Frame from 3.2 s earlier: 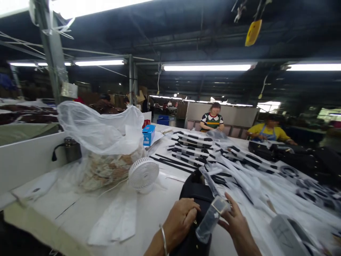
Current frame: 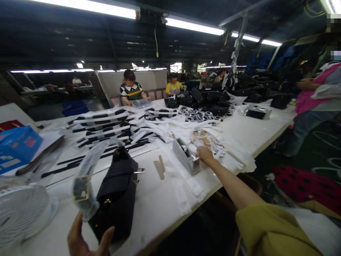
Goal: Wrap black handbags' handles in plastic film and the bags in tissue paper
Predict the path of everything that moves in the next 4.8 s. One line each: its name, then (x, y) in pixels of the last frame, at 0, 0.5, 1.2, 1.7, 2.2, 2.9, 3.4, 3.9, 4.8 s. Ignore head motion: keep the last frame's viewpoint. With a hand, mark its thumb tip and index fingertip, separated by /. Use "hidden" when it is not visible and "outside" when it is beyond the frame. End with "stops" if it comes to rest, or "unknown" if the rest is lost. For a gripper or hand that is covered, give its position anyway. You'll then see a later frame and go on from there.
black handbag with wrapped handle: (116, 196) (116, 196) (116, 196) (116, 196) (116, 196) (116, 196) (118, 197) (109, 200) (111, 202)
translucent plastic sleeve: hidden hidden (159, 240) (129, 255) outside outside outside outside outside
right hand: (194, 153)/(196, 150) (203, 163)/(204, 167) (165, 253)/(171, 247) (134, 236)/(140, 238) (113, 237)/(121, 245) outside outside outside outside

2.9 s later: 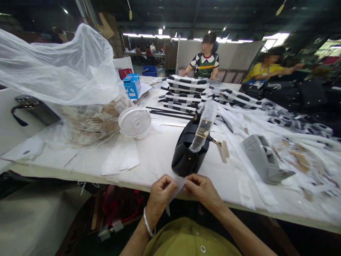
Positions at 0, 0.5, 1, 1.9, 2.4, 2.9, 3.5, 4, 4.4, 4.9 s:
translucent plastic sleeve: (174, 191) (164, 185) (158, 195) (165, 197) (182, 182) (189, 164) (187, 171) (189, 171) (186, 176) (185, 181)
left hand: (178, 182)/(174, 189) (160, 187)/(157, 194) (159, 192)/(156, 199) (166, 189)/(165, 193) (176, 177)/(177, 180) (182, 154)/(183, 158) (186, 160)/(185, 165) (189, 173)/(193, 162) (187, 180)/(186, 168) (179, 202)/(186, 198)
right hand: (183, 179)/(183, 184) (178, 180)/(181, 184) (183, 176)/(182, 175) (178, 178)/(180, 182) (197, 178)/(190, 177) (198, 171)/(187, 169) (191, 162)/(188, 170) (191, 158)/(189, 168) stops

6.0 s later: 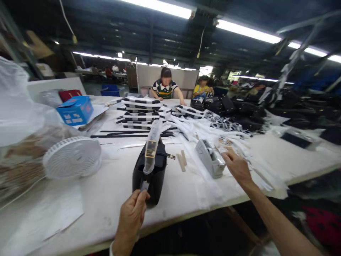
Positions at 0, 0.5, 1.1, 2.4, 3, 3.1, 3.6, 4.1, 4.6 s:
translucent plastic sleeve: (143, 191) (144, 190) (144, 193) (136, 237) (138, 234) (143, 225) (141, 232) (139, 239) (144, 209)
left hand: (148, 189)/(149, 199) (148, 190)/(146, 196) (147, 189)/(147, 197) (143, 194)/(149, 205) (146, 194)/(152, 205) (149, 195)/(154, 205) (146, 199)/(151, 201) (149, 200)/(151, 208) (150, 201)/(152, 212)

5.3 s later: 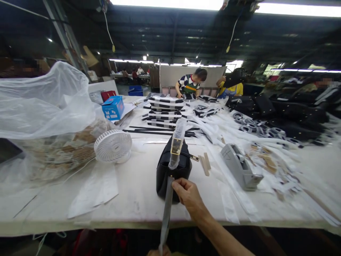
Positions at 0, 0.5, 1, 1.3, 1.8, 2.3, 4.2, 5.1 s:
black handbag with wrapped handle: (174, 169) (173, 169) (175, 169) (170, 173) (168, 174) (174, 172) (176, 169) (176, 169)
translucent plastic sleeve: (167, 212) (165, 200) (165, 200) (165, 200) hidden hidden hidden hidden
translucent plastic sleeve: hidden hidden hidden hidden hidden hidden (227, 206) (183, 224)
right hand: (171, 182)/(172, 189) (195, 140)/(194, 134) (184, 129)/(182, 132) (191, 144)/(187, 149) (175, 212)/(175, 182) (186, 206)/(183, 184) (238, 221)/(234, 223) (185, 218)/(186, 226)

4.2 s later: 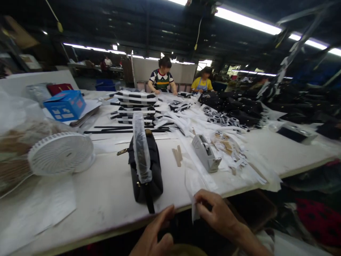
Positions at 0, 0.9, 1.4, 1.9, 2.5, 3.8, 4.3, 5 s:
black handbag with wrapped handle: (145, 167) (145, 167) (145, 167) (135, 167) (136, 168) (139, 168) (141, 166) (137, 162)
translucent plastic sleeve: (193, 192) (151, 222) (139, 231) (126, 242) (125, 251) (135, 242) (141, 225) (138, 222)
right hand: (201, 203)/(198, 206) (152, 216)/(154, 223) (151, 208)/(154, 205) (141, 217)/(147, 219) (137, 217)/(143, 217) (144, 206)/(145, 212) (162, 194)/(159, 200) (139, 187)/(146, 195)

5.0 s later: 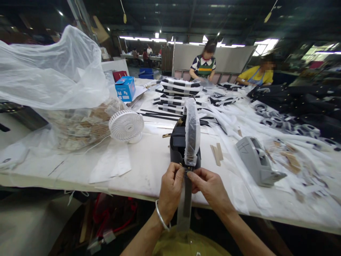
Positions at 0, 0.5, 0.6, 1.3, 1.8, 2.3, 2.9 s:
translucent plastic sleeve: (185, 201) (183, 202) (182, 202) (184, 208) (180, 199) (182, 199) (179, 193)
left hand: (182, 168)/(182, 174) (185, 176)/(182, 183) (183, 176)/(181, 181) (186, 187)/(191, 184) (174, 201)/(176, 197) (183, 232)/(190, 241) (184, 178)/(186, 190)
right hand: (188, 171)/(190, 180) (186, 171)/(189, 179) (186, 171)/(189, 179) (182, 169)/(188, 181) (183, 166)/(185, 179) stops

